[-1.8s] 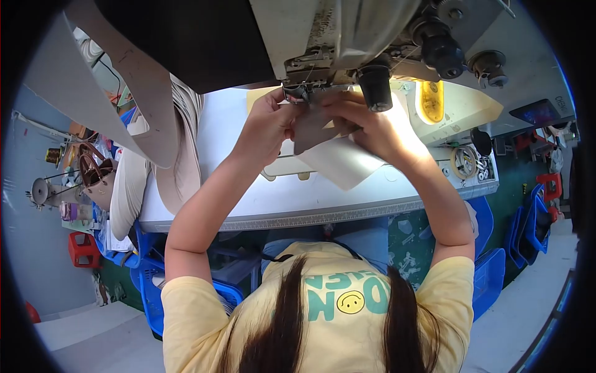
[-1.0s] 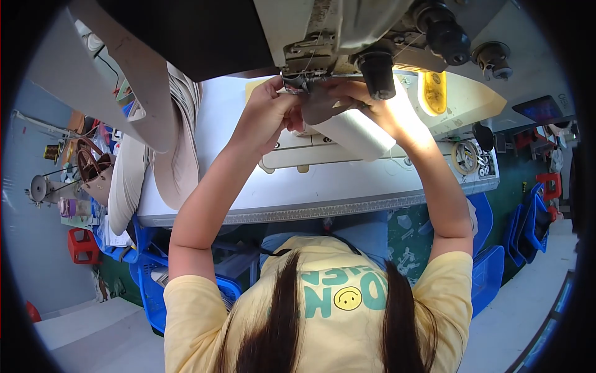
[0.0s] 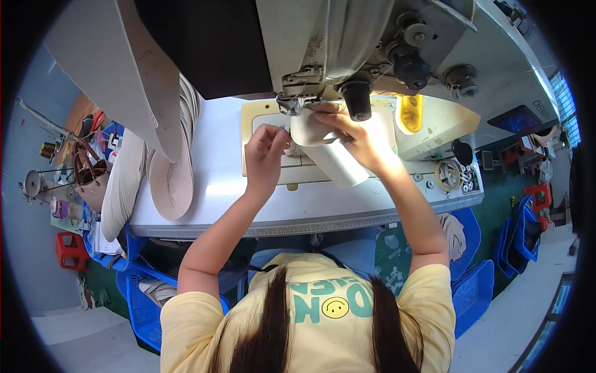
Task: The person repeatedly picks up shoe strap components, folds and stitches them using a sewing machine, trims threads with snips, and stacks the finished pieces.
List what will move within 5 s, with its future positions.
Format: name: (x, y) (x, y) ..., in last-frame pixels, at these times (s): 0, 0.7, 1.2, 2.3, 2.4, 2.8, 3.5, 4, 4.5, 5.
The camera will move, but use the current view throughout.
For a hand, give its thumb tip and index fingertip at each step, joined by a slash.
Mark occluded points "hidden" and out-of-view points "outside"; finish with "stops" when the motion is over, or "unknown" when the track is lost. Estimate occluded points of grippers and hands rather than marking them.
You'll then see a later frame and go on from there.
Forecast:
beige leather shoe upper strap: (324, 145) (156, 234) (97, 74) (78, 75) stops
beige leather shoe upper strap: hidden hidden hidden (160, 167) (169, 194) (212, 197) (220, 169) (225, 182) stops
beige leather shoe upper strap: hidden hidden hidden hidden hidden hidden hidden (190, 175) (314, 191) (310, 197)
metal thread snips: hidden (318, 198) (330, 188) (321, 191) (303, 196) (280, 202) (283, 216) (272, 212) (339, 203) (340, 195)
left hand: (286, 134)/(285, 137) (94, 226)/(96, 198) unknown
right hand: (334, 133)/(321, 119) (304, 206)/(303, 202) (315, 192)/(312, 192) (303, 197)/(300, 190) (285, 204)/(281, 191) (265, 212)/(263, 200) (271, 223)/(268, 216) (253, 224)/(251, 190) (313, 188)/(317, 175) (313, 187)/(321, 182)

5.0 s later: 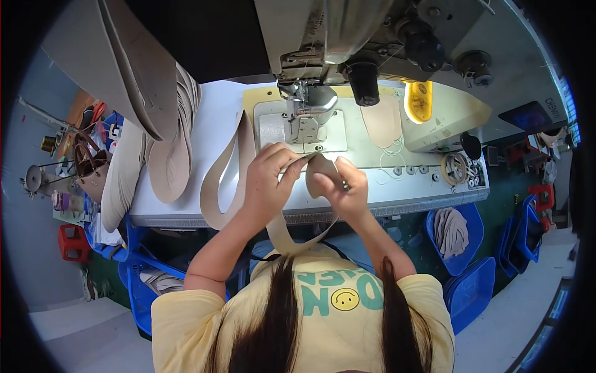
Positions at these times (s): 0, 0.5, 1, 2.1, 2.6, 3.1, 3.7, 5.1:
beige leather shoe upper strap: (312, 186) (299, 182) (300, 184) (307, 143) (311, 133) (314, 132) (289, 137) (315, 144)
metal thread snips: (344, 186) (327, 163) (330, 151) (366, 120) hidden hidden (309, 162) (327, 132)
left hand: (303, 166)/(304, 158) (294, 161)/(294, 158) (294, 168)/(297, 162) (289, 108)/(290, 98) (292, 105)/(291, 92) (293, 106)/(291, 92) (290, 105)/(292, 91) (295, 102)/(300, 94)
right hand: (315, 176)/(323, 172) (309, 165)/(311, 162) (310, 163)/(309, 160) (339, 127)/(341, 128) (349, 110)/(355, 109) (350, 111)/(362, 100) (315, 148)/(305, 123) (335, 128)/(322, 114)

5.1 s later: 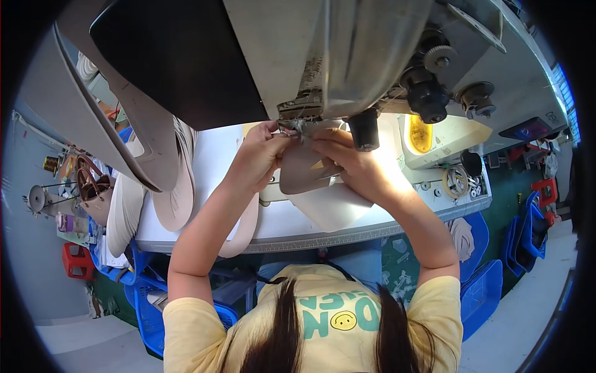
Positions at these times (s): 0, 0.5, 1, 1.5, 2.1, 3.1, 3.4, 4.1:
beige leather shoe upper strap: (317, 177) (329, 175) (331, 168) (331, 174) (311, 215) (305, 231) (305, 230) (306, 225)
metal thread snips: (328, 165) (335, 161) (340, 157) (340, 159) (336, 235) (360, 196) (359, 195) (354, 194)
left hand: (295, 135)/(299, 125) (294, 137)/(296, 130) (294, 135)/(295, 126) (294, 133)/(293, 129) (302, 193)/(299, 190) (293, 207)/(294, 207) (294, 206)/(295, 206) (291, 199)/(295, 199)
right hand: (336, 160)/(322, 148) (338, 152)/(332, 142) (341, 146)/(331, 134) (336, 150)/(330, 139) (338, 221)/(331, 210) (334, 216)/(344, 210) (333, 216)/(343, 209) (329, 209)/(337, 208)

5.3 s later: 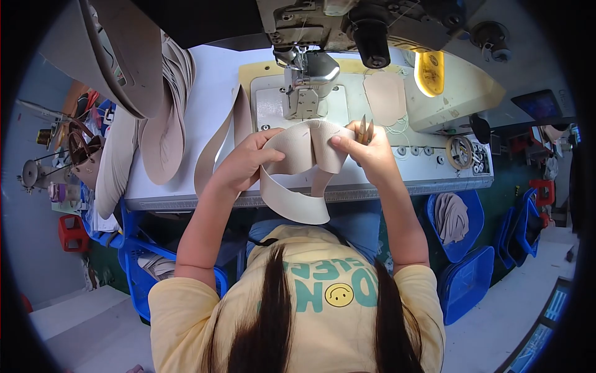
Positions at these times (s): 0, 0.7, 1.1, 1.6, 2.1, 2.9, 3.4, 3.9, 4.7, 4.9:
beige leather shoe upper strap: (220, 140) (220, 140) (220, 140) (220, 140) (220, 140) (220, 140) (220, 140) (220, 140) (253, 138) (271, 171)
beige leather shoe upper strap: (303, 159) (299, 163) (300, 165) (300, 166) (301, 166) (308, 186) (76, 150) hidden (66, 44) (66, 44)
metal thread snips: (364, 131) (360, 136) (362, 139) (362, 141) (362, 142) (326, 141) (313, 145) (325, 153) (329, 151) (323, 162)
left hand: (283, 157)/(297, 136) (283, 148)/(285, 132) (282, 151)/(282, 133) (282, 150)/(282, 132) (284, 154)/(282, 139) (284, 174)/(279, 152) (25, 121)/(32, 105) unknown
right hand: (334, 139)/(342, 144) (330, 147)/(338, 149) (332, 152)/(337, 154) (331, 154)/(336, 155) (332, 151)/(338, 152) (294, 166)/(284, 153) (294, 162)/(290, 158) (307, 162)/(302, 161) (304, 157)/(301, 140) (292, 161)/(293, 131)

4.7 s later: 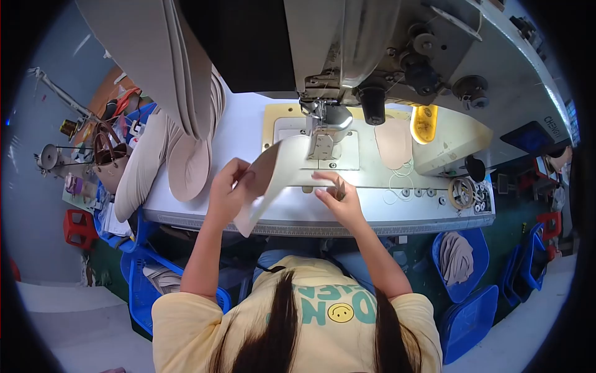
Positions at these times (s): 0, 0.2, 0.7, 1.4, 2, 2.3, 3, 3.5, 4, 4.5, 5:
beige leather shoe upper strap: (275, 173) (288, 202) (310, 204) (320, 183) (330, 190) (320, 194) (309, 197) (323, 151) (326, 145) (326, 144) (306, 156)
metal thread snips: (339, 189) (333, 197) (345, 195) (362, 173) (361, 161) (347, 172) (345, 162) (381, 136) (365, 146) (349, 157) (332, 168)
left hand: (251, 174)/(250, 173) (275, 196)/(278, 194) (310, 195)/(314, 189) (317, 161)/(316, 157) (316, 171)/(318, 164) (314, 175)/(320, 171) (314, 164)/(311, 165) (315, 121)/(313, 116) (313, 118)/(313, 112) (311, 120)/(313, 106) (310, 120)/(313, 106)
right hand: (317, 193)/(316, 178) (307, 195)/(310, 169) (329, 184)/(325, 173) (340, 172)/(345, 169) (330, 168)/(329, 166) (327, 179)/(328, 175) (317, 170)/(322, 173) (354, 134)/(358, 128) (354, 122)/(354, 115) (355, 121)/(355, 116) (340, 154)/(326, 135)

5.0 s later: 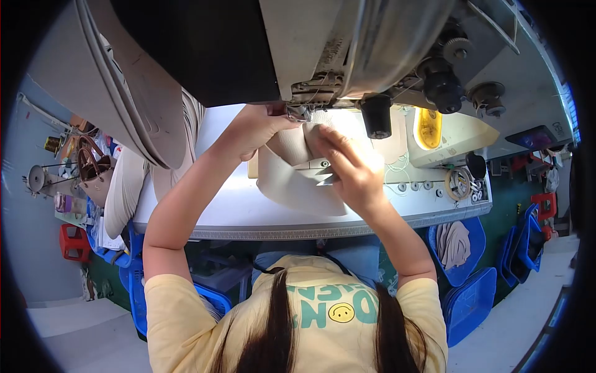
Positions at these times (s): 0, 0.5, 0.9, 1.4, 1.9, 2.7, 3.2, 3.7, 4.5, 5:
beige leather shoe upper strap: (296, 163) (318, 164) (318, 161) (333, 158) (341, 152) (337, 152) (348, 244) (152, 210) (23, 126) (44, 90)
metal thread snips: (326, 176) (350, 149) (340, 161) (348, 146) (354, 137) (354, 143) (340, 172) (328, 193) (334, 196) (333, 197)
left hand: (299, 123)/(301, 106) (300, 123)/(307, 115) (300, 117)/(305, 113) (303, 123)/(305, 115) (306, 124)/(303, 115) (295, 125)/(300, 127) (301, 235)/(300, 223) (80, 228)/(83, 187) unknown
right hand: (334, 160)/(317, 141) (348, 142)/(343, 133) (347, 155)/(332, 135) (344, 141)/(333, 128) (347, 132)/(338, 119) (349, 142)/(337, 121) (334, 238)/(329, 228) (314, 198)/(309, 197) (321, 198)/(314, 195) (322, 198)/(315, 196)

